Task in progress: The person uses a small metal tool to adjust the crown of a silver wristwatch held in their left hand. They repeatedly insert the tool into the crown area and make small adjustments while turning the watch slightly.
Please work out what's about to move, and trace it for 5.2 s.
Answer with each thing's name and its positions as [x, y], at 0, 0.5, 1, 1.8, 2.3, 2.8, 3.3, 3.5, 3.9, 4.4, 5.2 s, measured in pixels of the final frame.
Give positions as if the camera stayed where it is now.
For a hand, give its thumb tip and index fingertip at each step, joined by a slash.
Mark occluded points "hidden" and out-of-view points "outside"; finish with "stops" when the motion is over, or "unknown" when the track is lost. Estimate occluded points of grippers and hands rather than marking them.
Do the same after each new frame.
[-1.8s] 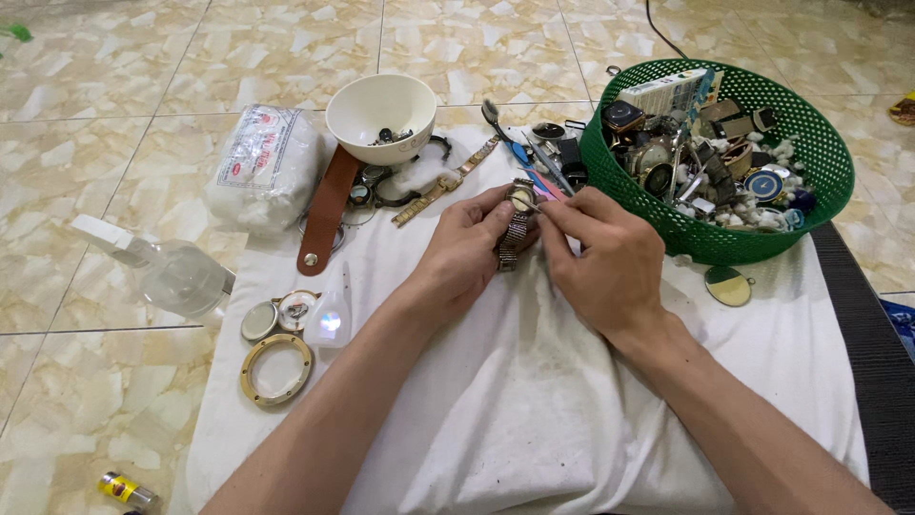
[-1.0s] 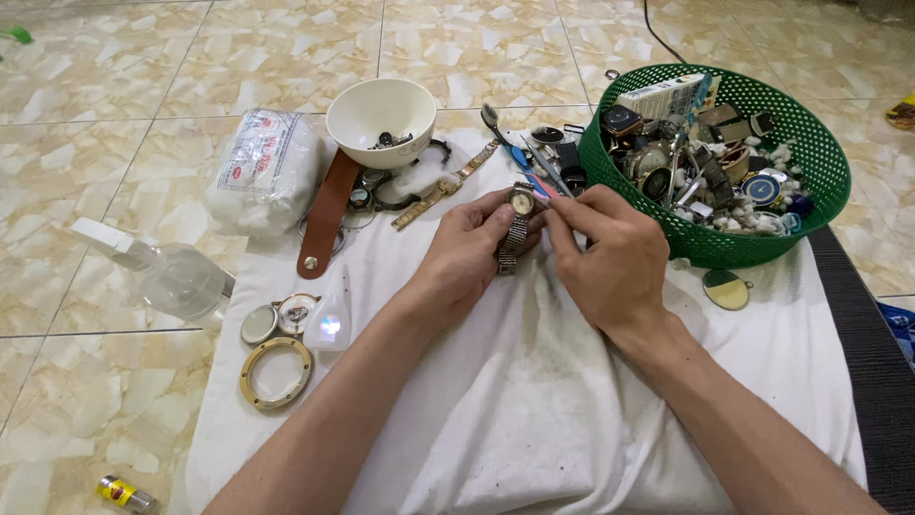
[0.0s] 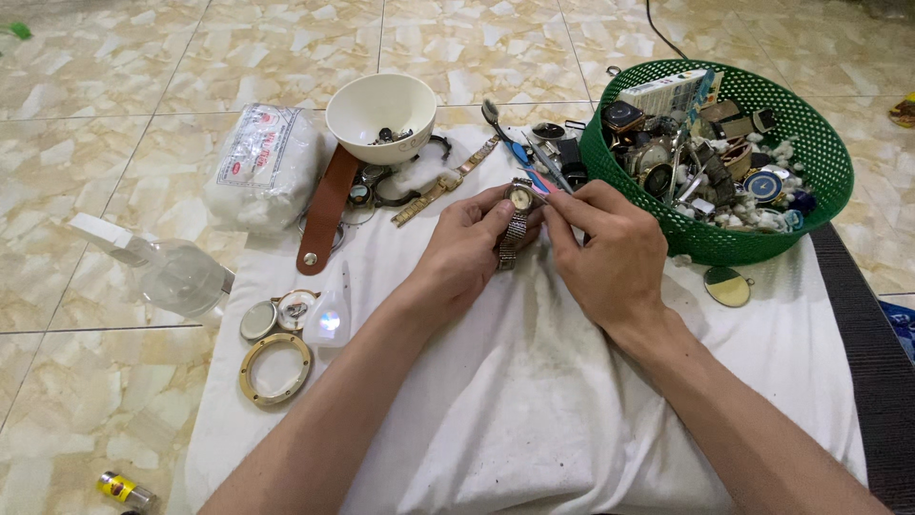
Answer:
left hand: [515, 199]/[529, 187] [515, 196]/[527, 183] [513, 197]/[526, 187] [529, 217]/[528, 185] [533, 213]/[530, 175] [531, 209]/[546, 205] [520, 214]/[536, 205] stops
right hand: [556, 198]/[544, 190] [546, 207]/[540, 197] [550, 205]/[543, 196] [555, 201]/[545, 188] [562, 195]/[558, 184] [558, 198]/[550, 189] [549, 209]/[543, 199] [556, 202]/[544, 194] [548, 206]/[539, 199] [552, 205]/[542, 198] [542, 211]/[536, 202]

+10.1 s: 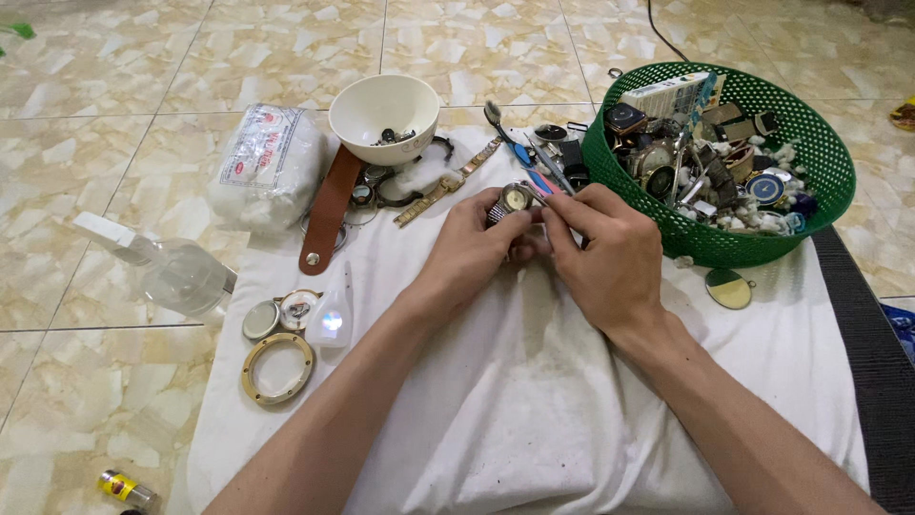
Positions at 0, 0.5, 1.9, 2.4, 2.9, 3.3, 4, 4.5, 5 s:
small thin metal tool: [545, 203] [548, 203] [528, 213] [528, 214] [524, 217] [525, 215] stops
left hand: [528, 215]/[537, 204] [514, 190]/[535, 188] [512, 202]/[521, 200] [507, 206]/[519, 208] [502, 202]/[511, 207] [505, 200]/[516, 205] [505, 198]/[516, 202] [502, 199]/[512, 202] [499, 197]/[507, 196]
right hand: [553, 206]/[546, 196] [556, 203]/[550, 191] [529, 218]/[524, 210] [531, 218]/[523, 210] [527, 218]/[518, 210] [529, 217]/[522, 207] stops

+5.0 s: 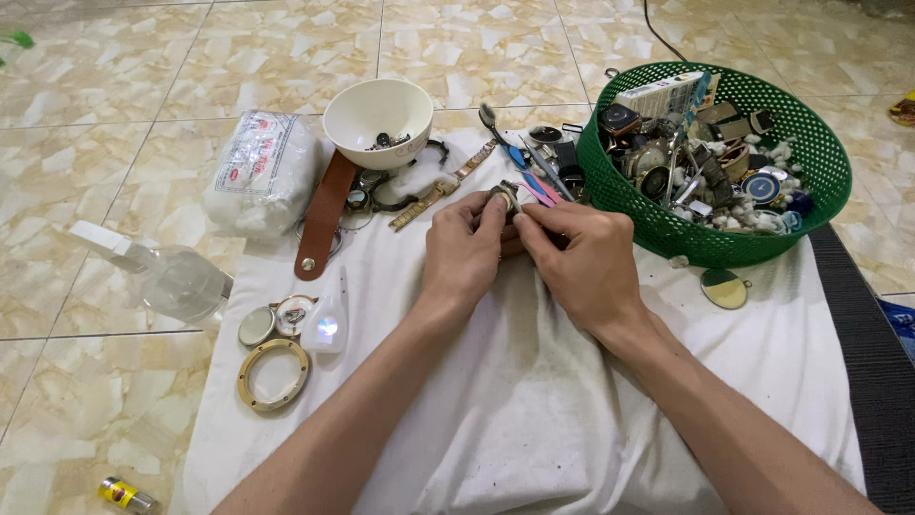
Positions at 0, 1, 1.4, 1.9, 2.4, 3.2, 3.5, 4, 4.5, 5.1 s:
left hand: [493, 199]/[502, 199] [501, 199]/[509, 200] [494, 198]/[507, 199] [495, 200]/[504, 201] [493, 200]/[508, 203] [498, 196]/[511, 200] [493, 197]/[506, 201] [502, 193]/[516, 195] [503, 204]/[514, 198] [510, 207]/[498, 186]

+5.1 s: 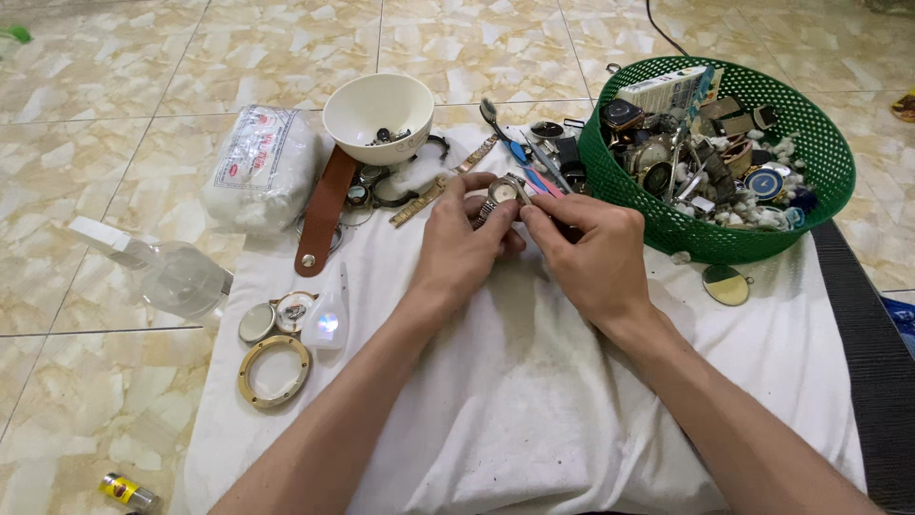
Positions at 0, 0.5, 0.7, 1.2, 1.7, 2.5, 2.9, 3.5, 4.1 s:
silver wristwatch with metal band: [500, 196] [503, 201] [512, 194] [523, 223] [505, 238] [506, 226] stops
small thin metal tool: [528, 202] [537, 205] [549, 197] [562, 201] [554, 207] [530, 229] stops
left hand: [512, 203]/[500, 182] [512, 211]/[509, 184] [521, 204]/[503, 173] [520, 217]/[507, 214] [512, 252]/[488, 212] [515, 239]/[482, 233] stops
right hand: [537, 206]/[530, 192] [549, 206]/[540, 198] [553, 206]/[548, 196] [560, 203]/[551, 197] [566, 209]/[561, 197] [534, 229]/[534, 233] [529, 231]/[529, 234] stops

